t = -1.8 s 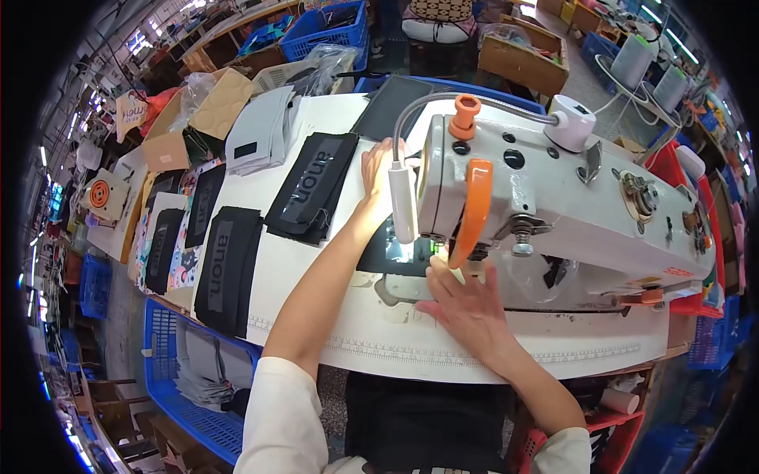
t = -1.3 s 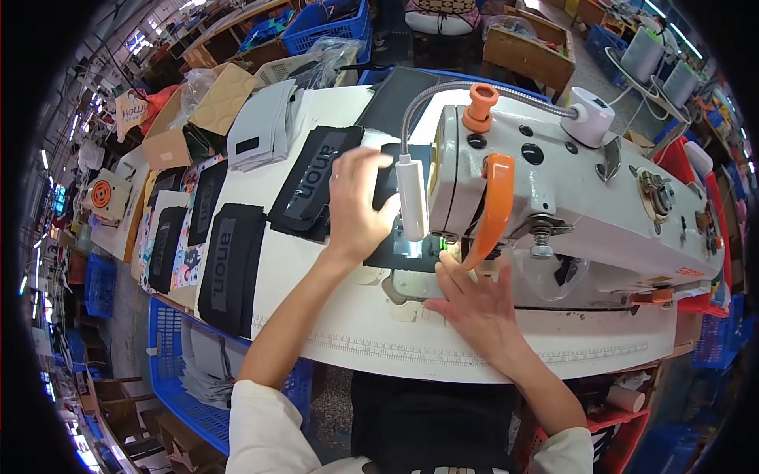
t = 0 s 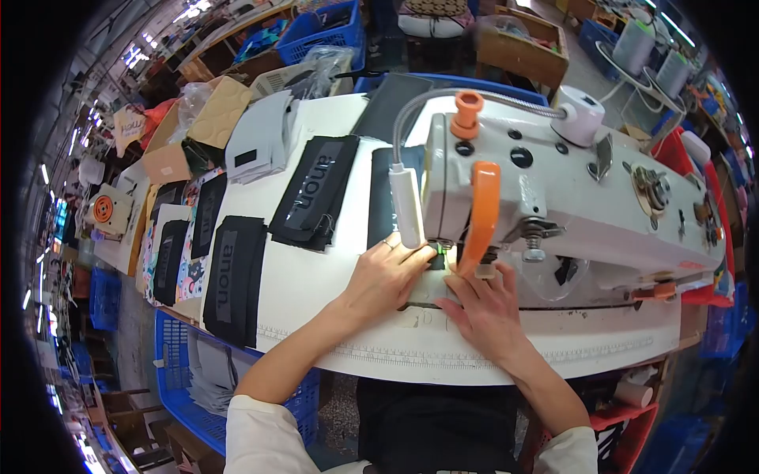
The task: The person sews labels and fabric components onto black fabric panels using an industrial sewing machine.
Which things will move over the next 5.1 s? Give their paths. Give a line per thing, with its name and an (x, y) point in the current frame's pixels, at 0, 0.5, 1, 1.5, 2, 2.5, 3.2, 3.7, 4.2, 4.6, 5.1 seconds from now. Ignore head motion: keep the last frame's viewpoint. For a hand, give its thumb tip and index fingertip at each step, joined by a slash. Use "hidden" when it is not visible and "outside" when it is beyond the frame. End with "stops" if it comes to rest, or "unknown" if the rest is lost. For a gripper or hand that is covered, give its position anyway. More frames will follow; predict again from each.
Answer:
black fabric panel with anon logo: (389, 207) (403, 206) (318, 184) (313, 190) stops
black fabric panel with anon logo: (234, 278) (234, 278) (234, 278) (233, 264) (232, 271) (228, 275) hidden hidden hidden (365, 359) (390, 357)
narrow black fabric strip: hidden hidden hidden hidden hidden hidden hidden hidden hidden (500, 416) (414, 343)
left hand: (424, 272)/(430, 253) (375, 211)/(363, 209) (287, 199)/(276, 187) (244, 297)/(229, 294) (234, 299)/(229, 304) (213, 296)/(210, 300) unknown
right hand: (443, 304)/(450, 280) (440, 305)/(447, 288) (441, 308)/(449, 291) (440, 311)/(445, 296) (445, 310)/(448, 298) (445, 308)/(451, 297) unknown

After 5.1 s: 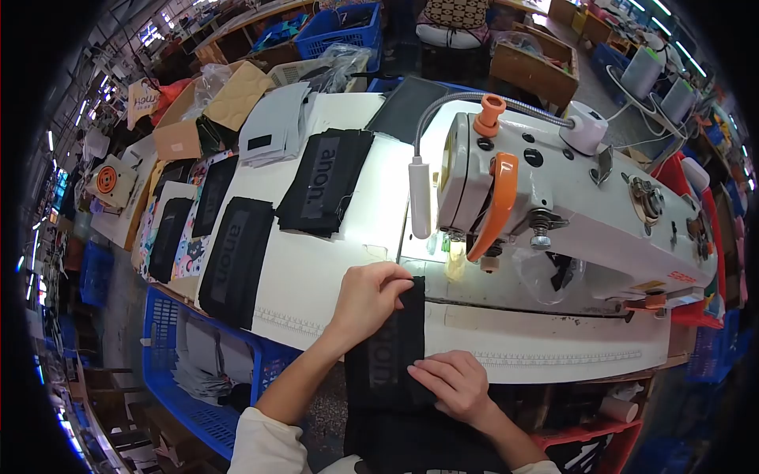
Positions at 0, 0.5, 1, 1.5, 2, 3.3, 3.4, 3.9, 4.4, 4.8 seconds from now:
black fabric panel with anon logo: (390, 344) (387, 341) (385, 340) (400, 326) (402, 308) (407, 296) (407, 296) (406, 292) (409, 241) (412, 217)
narrow black fabric strip: (413, 334) (413, 336) (414, 333) (429, 320) (431, 299) (430, 299) (430, 299) (431, 293) (435, 258) hidden
left hand: (408, 282)/(408, 279) (415, 279)/(402, 280) (416, 275)/(402, 275) (426, 261)/(416, 264) (431, 240)/(422, 239) (410, 366)/(424, 350) (409, 366)/(423, 351) (420, 326)/(423, 315) (423, 170)/(421, 161) (429, 152)/(418, 145)
right hand: (427, 380)/(414, 368) (428, 388)/(413, 374) (425, 380)/(415, 366) (437, 367)/(427, 353) (440, 343)/(430, 328) (432, 383)/(430, 368) (433, 383)/(430, 369) (431, 385)/(429, 369) (434, 340)/(440, 306) (433, 311)/(444, 268)

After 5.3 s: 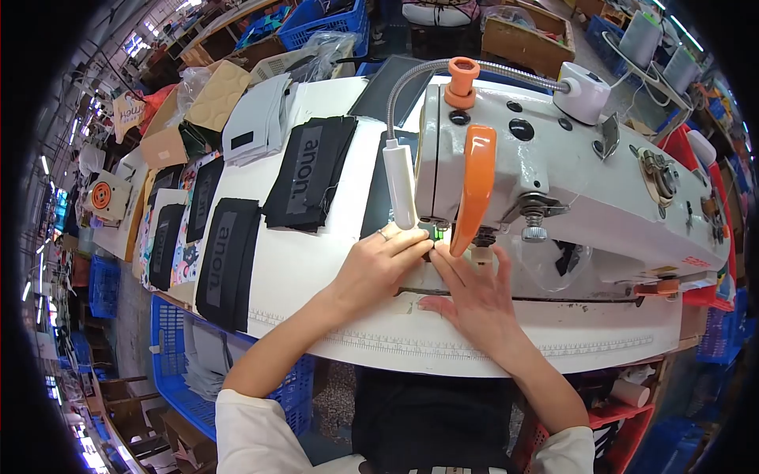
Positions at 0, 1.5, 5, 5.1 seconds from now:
black fabric panel with anon logo: (308, 169) (304, 135) hidden hidden
black fabric panel with anon logo: (385, 196) (299, 136) (302, 172) (302, 172)
black fabric panel with anon logo: (226, 261) (226, 261) hidden (391, 336)
left hand: (406, 262)/(422, 241) (282, 153)/(267, 150) unknown

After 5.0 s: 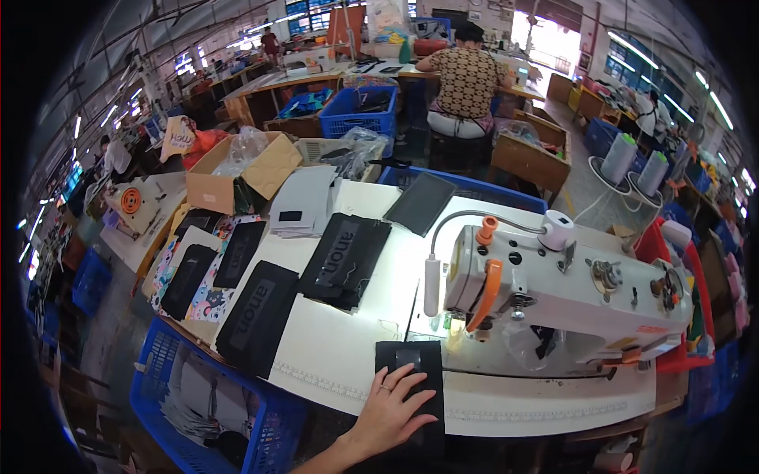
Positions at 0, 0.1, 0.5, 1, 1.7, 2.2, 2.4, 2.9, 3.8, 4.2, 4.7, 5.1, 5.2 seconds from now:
black fabric panel with anon logo: hidden (410, 391) (410, 390) (415, 396) (414, 393) (414, 395) (411, 389) (408, 374) (426, 375) (430, 374) (412, 364) stops
narrow black fabric strip: hidden hidden (469, 434) (438, 390) (436, 388) (436, 390) (435, 386) (433, 371) (443, 379) (449, 378) (434, 369) stops

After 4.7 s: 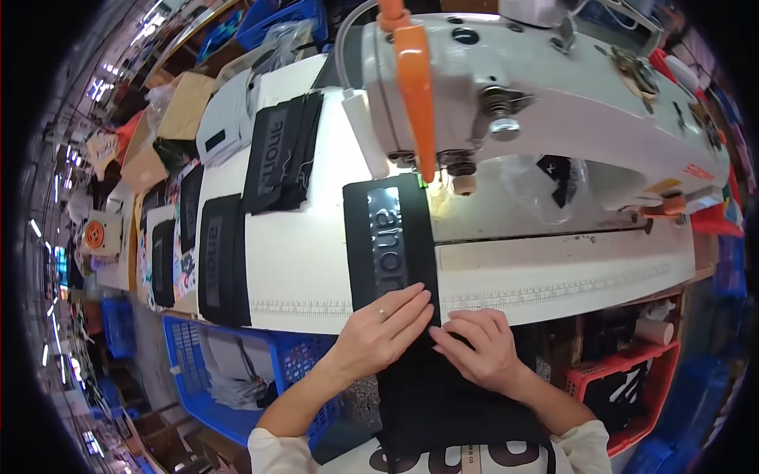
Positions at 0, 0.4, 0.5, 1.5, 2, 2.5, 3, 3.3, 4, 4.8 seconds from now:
black fabric panel with anon logo: (390, 251) (389, 250) (391, 247) (398, 258) (398, 258) (386, 252) (398, 250) (385, 197) (379, 163) (361, 151)
narrow black fabric strip: (421, 249) (420, 246) (421, 243) (422, 259) (421, 260) (408, 254) (423, 251) (416, 207) hidden hidden
left hand: (406, 327)/(426, 306) (409, 327)/(425, 311) (420, 323)/(427, 309) (380, 187)/(369, 178) (377, 187)/(367, 179) (380, 187)/(366, 182) (388, 168)/(377, 146) (383, 125)/(376, 123) (380, 98)/(375, 91) (396, 219)/(410, 189)
right hand: (442, 348)/(436, 332) (439, 351)/(431, 334) (440, 350)/(435, 331) (442, 358)/(448, 340) (444, 359)/(449, 342) unknown

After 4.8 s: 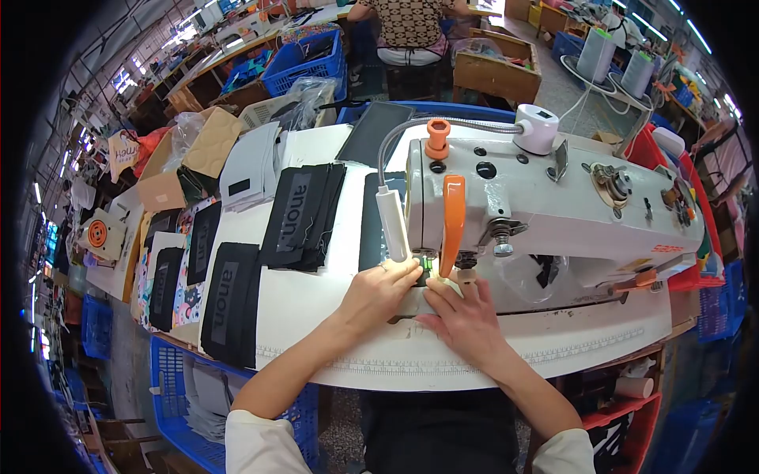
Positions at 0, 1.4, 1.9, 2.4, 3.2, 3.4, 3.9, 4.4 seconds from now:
black fabric panel with anon logo: (379, 231) (417, 261) (418, 260) (417, 260) (412, 269) (397, 267) (389, 266) (359, 258)
left hand: (402, 292)/(418, 269) (416, 275)/(421, 264) (416, 276)/(421, 264) (416, 276)/(423, 265) (403, 264)/(405, 253) (367, 231)/(363, 217) (363, 230)/(351, 207) (348, 225)/(345, 204)
right hand: (422, 321)/(430, 291) (421, 325)/(438, 306) (420, 321)/(435, 305) unknown

